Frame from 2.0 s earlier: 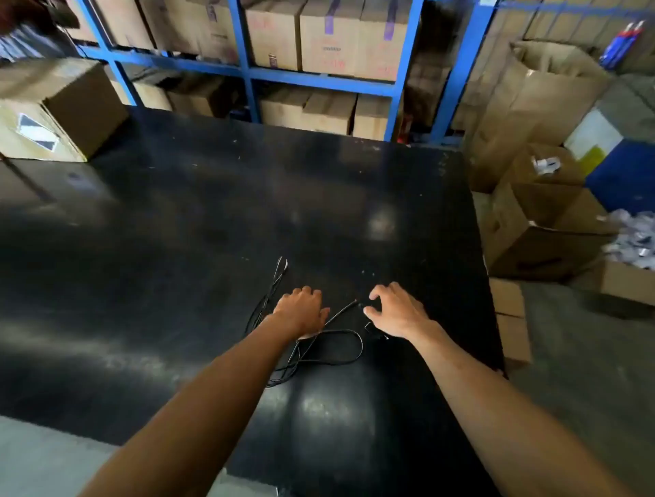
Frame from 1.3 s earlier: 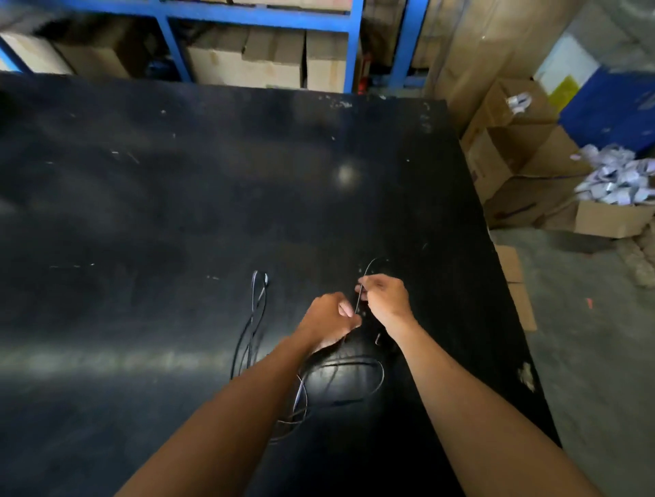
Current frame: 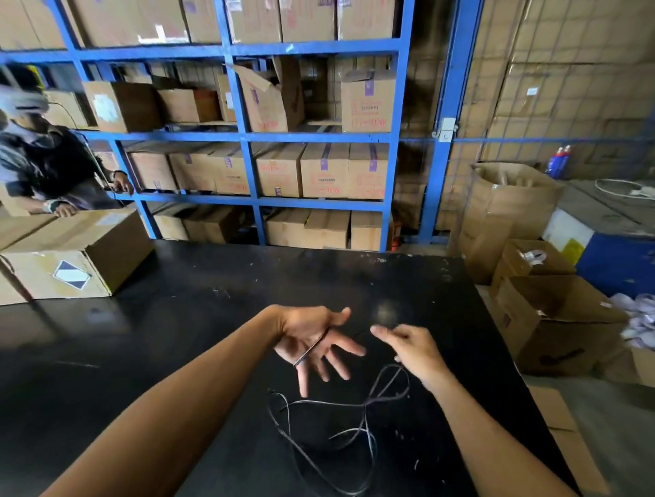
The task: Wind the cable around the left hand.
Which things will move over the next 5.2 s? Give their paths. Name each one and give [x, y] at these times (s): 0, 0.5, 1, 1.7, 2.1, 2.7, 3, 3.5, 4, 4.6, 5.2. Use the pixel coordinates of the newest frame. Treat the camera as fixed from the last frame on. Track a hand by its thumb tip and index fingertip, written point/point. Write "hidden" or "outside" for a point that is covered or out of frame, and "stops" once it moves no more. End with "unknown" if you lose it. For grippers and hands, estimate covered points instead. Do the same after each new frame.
black cable: [343, 410] [330, 338] [329, 362] [314, 287] [323, 330] [299, 272] [307, 275] [296, 321] [326, 282] [289, 300] [307, 340]
left hand: [353, 309]/[366, 355] [273, 220]/[307, 221] [308, 254]/[350, 272] [261, 221]/[295, 217] [313, 258]/[360, 277] [253, 225]/[293, 220] [277, 219]/[321, 220] [283, 270]/[316, 282] [298, 235]/[341, 234] [269, 260]/[294, 271] [302, 282]/[342, 301]
right hand: [371, 328]/[386, 350] [344, 347]/[329, 367] [344, 306]/[378, 327] [344, 336]/[328, 339] [345, 311]/[360, 325] [338, 321]/[322, 330] [325, 323]/[328, 352] [350, 280]/[343, 294] [334, 325]/[335, 345] [324, 287]/[312, 280] [331, 314]/[345, 314]

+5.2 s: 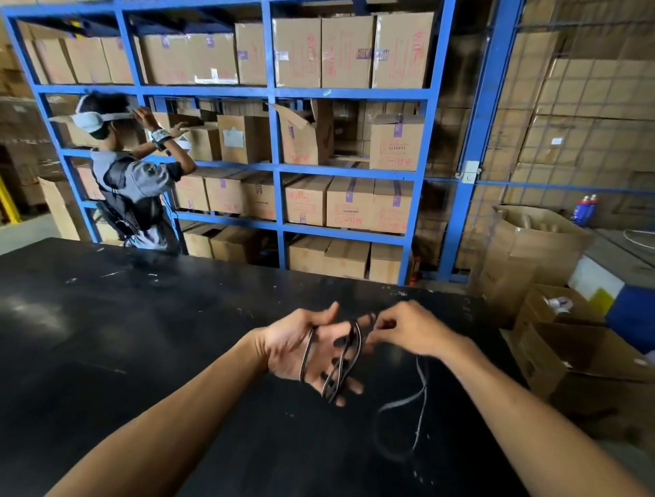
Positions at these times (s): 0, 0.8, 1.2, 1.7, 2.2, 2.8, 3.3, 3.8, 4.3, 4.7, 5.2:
black cable: [343, 362] [334, 292] [355, 386] [353, 331] [357, 331] [347, 309] [354, 365] [341, 321] [349, 332] [358, 342] [357, 345]
left hand: [342, 306]/[377, 328] [308, 259]/[339, 255] [362, 321]/[394, 359] [331, 285]/[331, 317] [340, 284]/[352, 310] [332, 279]/[357, 277] [361, 317]/[390, 325] [335, 289]/[351, 295] [346, 300]/[376, 298] [336, 299]/[340, 347] [334, 298]/[340, 347]
right hand: [363, 339]/[376, 341] [360, 366]/[344, 362] [370, 340]/[386, 353] [378, 340]/[370, 323] [370, 361]/[374, 399] [373, 374]/[361, 394] [392, 351]/[401, 356] [381, 347]/[367, 345] [391, 347]/[393, 351] [391, 323]/[376, 315] [386, 328]/[373, 320]

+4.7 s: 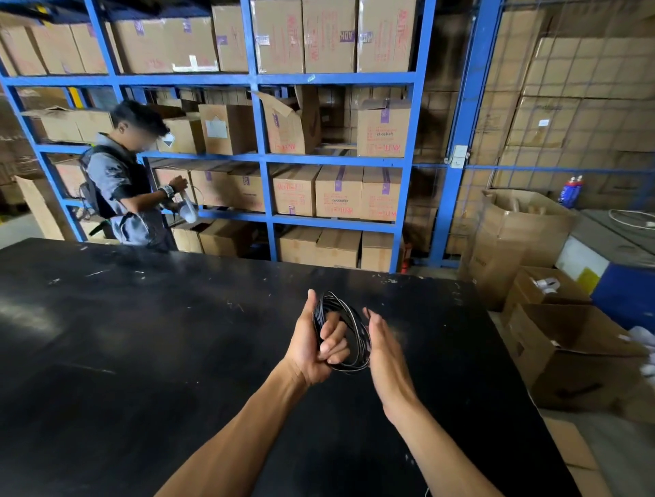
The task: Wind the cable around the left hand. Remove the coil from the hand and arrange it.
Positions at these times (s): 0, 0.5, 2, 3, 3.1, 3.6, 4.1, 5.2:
black cable: [342, 333] [341, 335] [410, 391] [406, 443] [408, 443] [420, 404] [434, 396] [433, 400]
short black tape strip: hidden hidden hidden outside outside [422, 401] [425, 366] [436, 374]
left hand: [319, 290]/[324, 338] [317, 289]/[324, 338] [404, 360]/[412, 351] [385, 430]/[391, 427] [387, 429]/[392, 427] [403, 396]/[405, 395] [418, 385]/[420, 377] [419, 386]/[428, 379]
right hand: [374, 312]/[360, 305] [370, 318]/[357, 309] [430, 341]/[418, 331] [466, 493]/[452, 491] [468, 485]/[454, 483] [437, 409]/[440, 421] [438, 390]/[429, 385] [451, 383]/[446, 374]

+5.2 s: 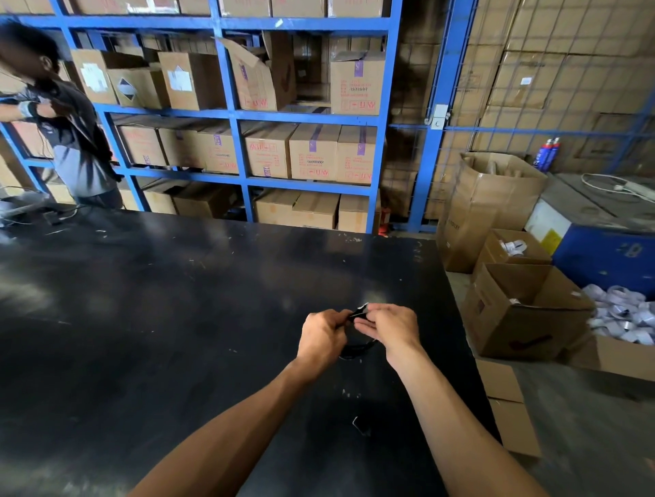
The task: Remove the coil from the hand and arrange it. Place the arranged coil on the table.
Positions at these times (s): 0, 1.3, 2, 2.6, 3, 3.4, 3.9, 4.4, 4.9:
black cable: [354, 334] [361, 329] [343, 341] [350, 336] [356, 339] [349, 358] [330, 381] [356, 354] [347, 356]
short black tape strip: [359, 310] [351, 341] [341, 368] [346, 361] [356, 364] [352, 384] [330, 403] hidden hidden
short black tape strip: [360, 425] [360, 425] [360, 425] [360, 425] [360, 425] [360, 425] [352, 420] [355, 365] [344, 333]
left hand: [343, 322]/[353, 316] [338, 327]/[342, 278] [331, 325]/[340, 329] [339, 300]/[346, 316] [348, 312]/[353, 322] [331, 348]/[338, 345] [313, 370]/[319, 365] [342, 346]/[338, 338] [335, 348]/[343, 336]
right hand: [371, 318]/[368, 310] [372, 323]/[363, 332] [378, 309]/[359, 310] [383, 326]/[372, 312] [382, 322]/[373, 314] [371, 337]/[362, 333] [365, 425]/[363, 423] [350, 358]/[352, 361] [345, 353]/[348, 351]

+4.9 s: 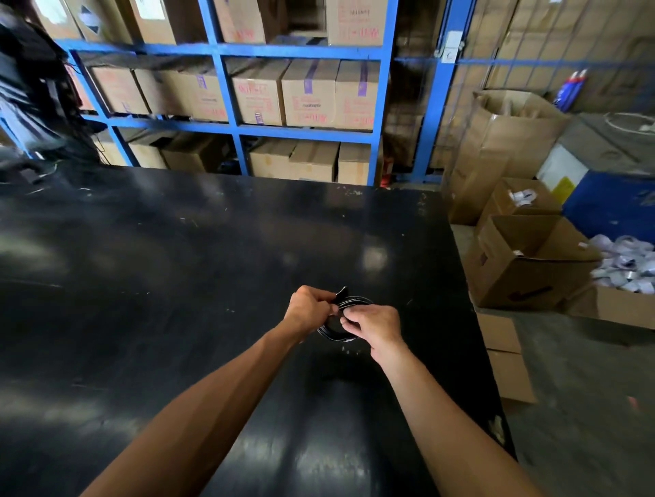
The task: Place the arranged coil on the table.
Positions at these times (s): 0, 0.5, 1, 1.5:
black cable: [345, 318] [342, 319] [345, 311] [356, 328]
short black tape strip: hidden hidden [366, 311] [376, 329]
short black tape strip: [342, 294] [345, 309] hidden hidden
left hand: [332, 310]/[341, 298] [330, 313]/[348, 302] [337, 297]/[339, 307] [331, 330]/[334, 327]
right hand: [343, 315]/[346, 312] [349, 297]/[350, 303] [365, 320]/[367, 308] [376, 329]/[379, 327]

